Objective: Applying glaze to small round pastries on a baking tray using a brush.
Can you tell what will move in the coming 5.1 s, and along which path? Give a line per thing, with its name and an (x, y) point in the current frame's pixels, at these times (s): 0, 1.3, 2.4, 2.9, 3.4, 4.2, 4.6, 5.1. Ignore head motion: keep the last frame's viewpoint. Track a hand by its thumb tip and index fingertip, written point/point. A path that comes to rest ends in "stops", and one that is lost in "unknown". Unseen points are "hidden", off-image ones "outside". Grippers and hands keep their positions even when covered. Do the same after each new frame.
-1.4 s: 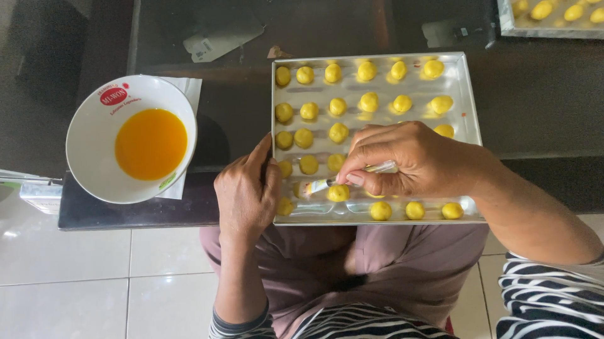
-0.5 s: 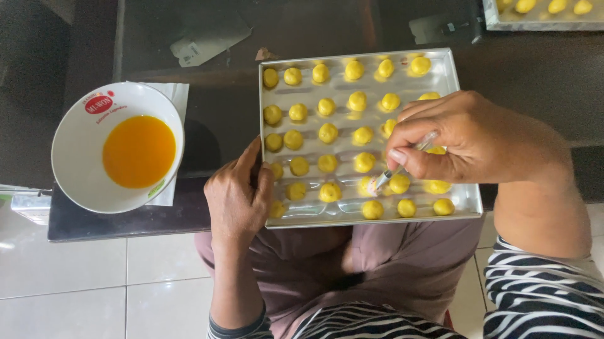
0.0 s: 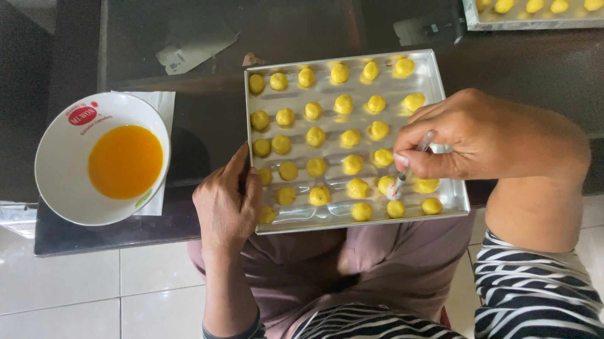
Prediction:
small pastry brush with clear handle: (412, 162) (453, 127) (385, 147) (350, 151) (314, 156) (305, 138) (319, 124) (352, 112)
left hand: (250, 175)/(244, 148) (247, 175)/(243, 147) (246, 176)/(241, 148) (240, 179)/(240, 147) (238, 180)/(243, 145) (239, 179)/(244, 144) (246, 176)/(245, 145) (246, 176)/(240, 147)
right hand: (408, 171)/(401, 158) (457, 127)/(445, 118) (395, 155)/(384, 149) (355, 158)/(346, 153) (320, 158)/(312, 162) (311, 136)/(301, 142) (324, 120)/(315, 128) (356, 105)/(350, 110)

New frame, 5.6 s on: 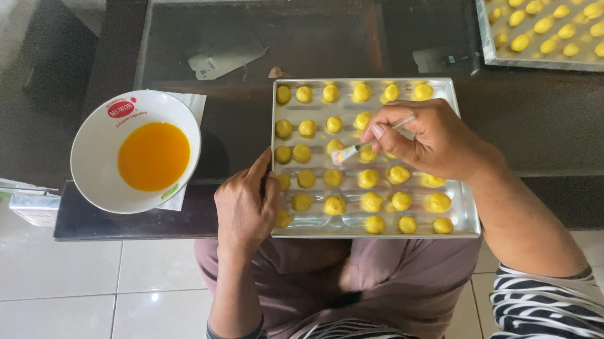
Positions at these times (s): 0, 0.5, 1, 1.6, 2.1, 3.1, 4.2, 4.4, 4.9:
small pastry brush with clear handle: (375, 138) (408, 136) (417, 128) (432, 123) (461, 119) (479, 99) (403, 106) (406, 109) (400, 104)
right hand: (377, 139)/(370, 137) (408, 135)/(407, 137) (418, 125)/(413, 123) (434, 121)/(429, 120) (462, 114)/(458, 113) (482, 89)/(476, 94) (408, 110)/(401, 102) (405, 110)/(403, 105) (407, 95)/(399, 101)

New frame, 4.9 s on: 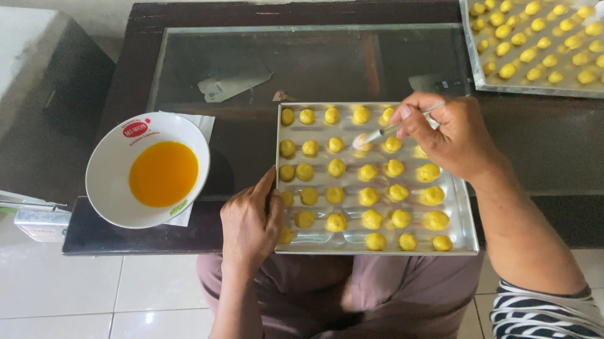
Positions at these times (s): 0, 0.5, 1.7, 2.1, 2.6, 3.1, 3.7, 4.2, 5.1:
small pastry brush with clear handle: (398, 124) (377, 129) (324, 137) (329, 106) (343, 105) (378, 104) (409, 95) (430, 97) (454, 93)
right hand: (405, 116)/(397, 122) (383, 123)/(376, 135) (329, 134)/(321, 136) (337, 102)/(326, 103) (351, 101)/(340, 106) (385, 95)/(376, 107) (416, 90)/(407, 94) (437, 88)/(430, 95) (461, 82)/(455, 90)

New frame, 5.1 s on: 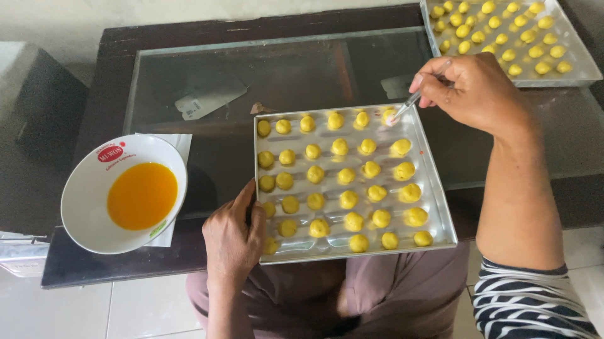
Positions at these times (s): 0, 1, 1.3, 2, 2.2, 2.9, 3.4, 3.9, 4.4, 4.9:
small pastry brush with clear handle: (419, 93) (423, 111) (420, 107) (400, 114) (387, 111) (372, 119) (343, 138) (321, 135) (299, 156) (321, 164)
right hand: (424, 83)/(420, 90) (428, 102)/(428, 111) (421, 96)/(419, 104) (404, 108)/(398, 107) (391, 108)/(387, 104) (374, 114)/(372, 113) (344, 133)/(343, 143) (321, 130)/(318, 139) (305, 153)/(298, 154) (325, 158)/(322, 169)

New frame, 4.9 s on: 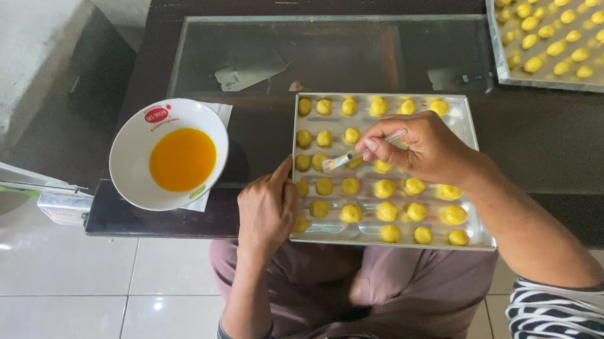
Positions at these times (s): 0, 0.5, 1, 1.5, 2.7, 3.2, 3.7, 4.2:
small pastry brush with clear handle: (365, 150) (399, 135) (422, 137) (438, 136) (476, 150) (456, 153) (423, 166) (384, 167)
right hand: (370, 144)/(364, 155) (403, 136)/(397, 132) (421, 133)/(418, 130) (437, 132)/(436, 128) (476, 143)/(473, 142) (455, 155)/(448, 144) (426, 173)/(419, 162) (389, 172)/(380, 165)

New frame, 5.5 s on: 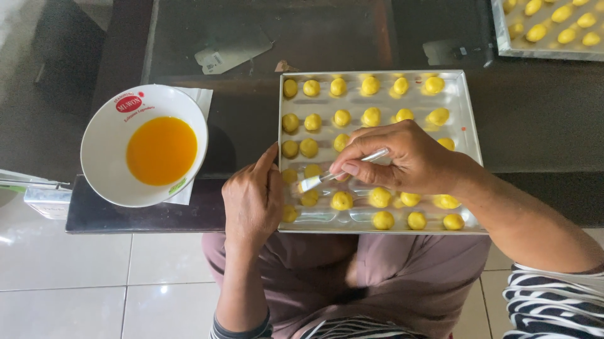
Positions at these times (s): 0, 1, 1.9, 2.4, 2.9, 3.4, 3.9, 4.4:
small pastry brush with clear handle: (343, 169) (364, 188) (417, 163) (444, 169) (452, 164) (467, 159) (458, 164) (461, 191)
right hand: (348, 168)/(339, 174) (366, 182)/(364, 195) (422, 173)/(411, 162) (445, 175)/(435, 163) (452, 175)/(443, 158) (465, 156)/(459, 146) (457, 165)/(450, 154) (465, 195)/(450, 192)

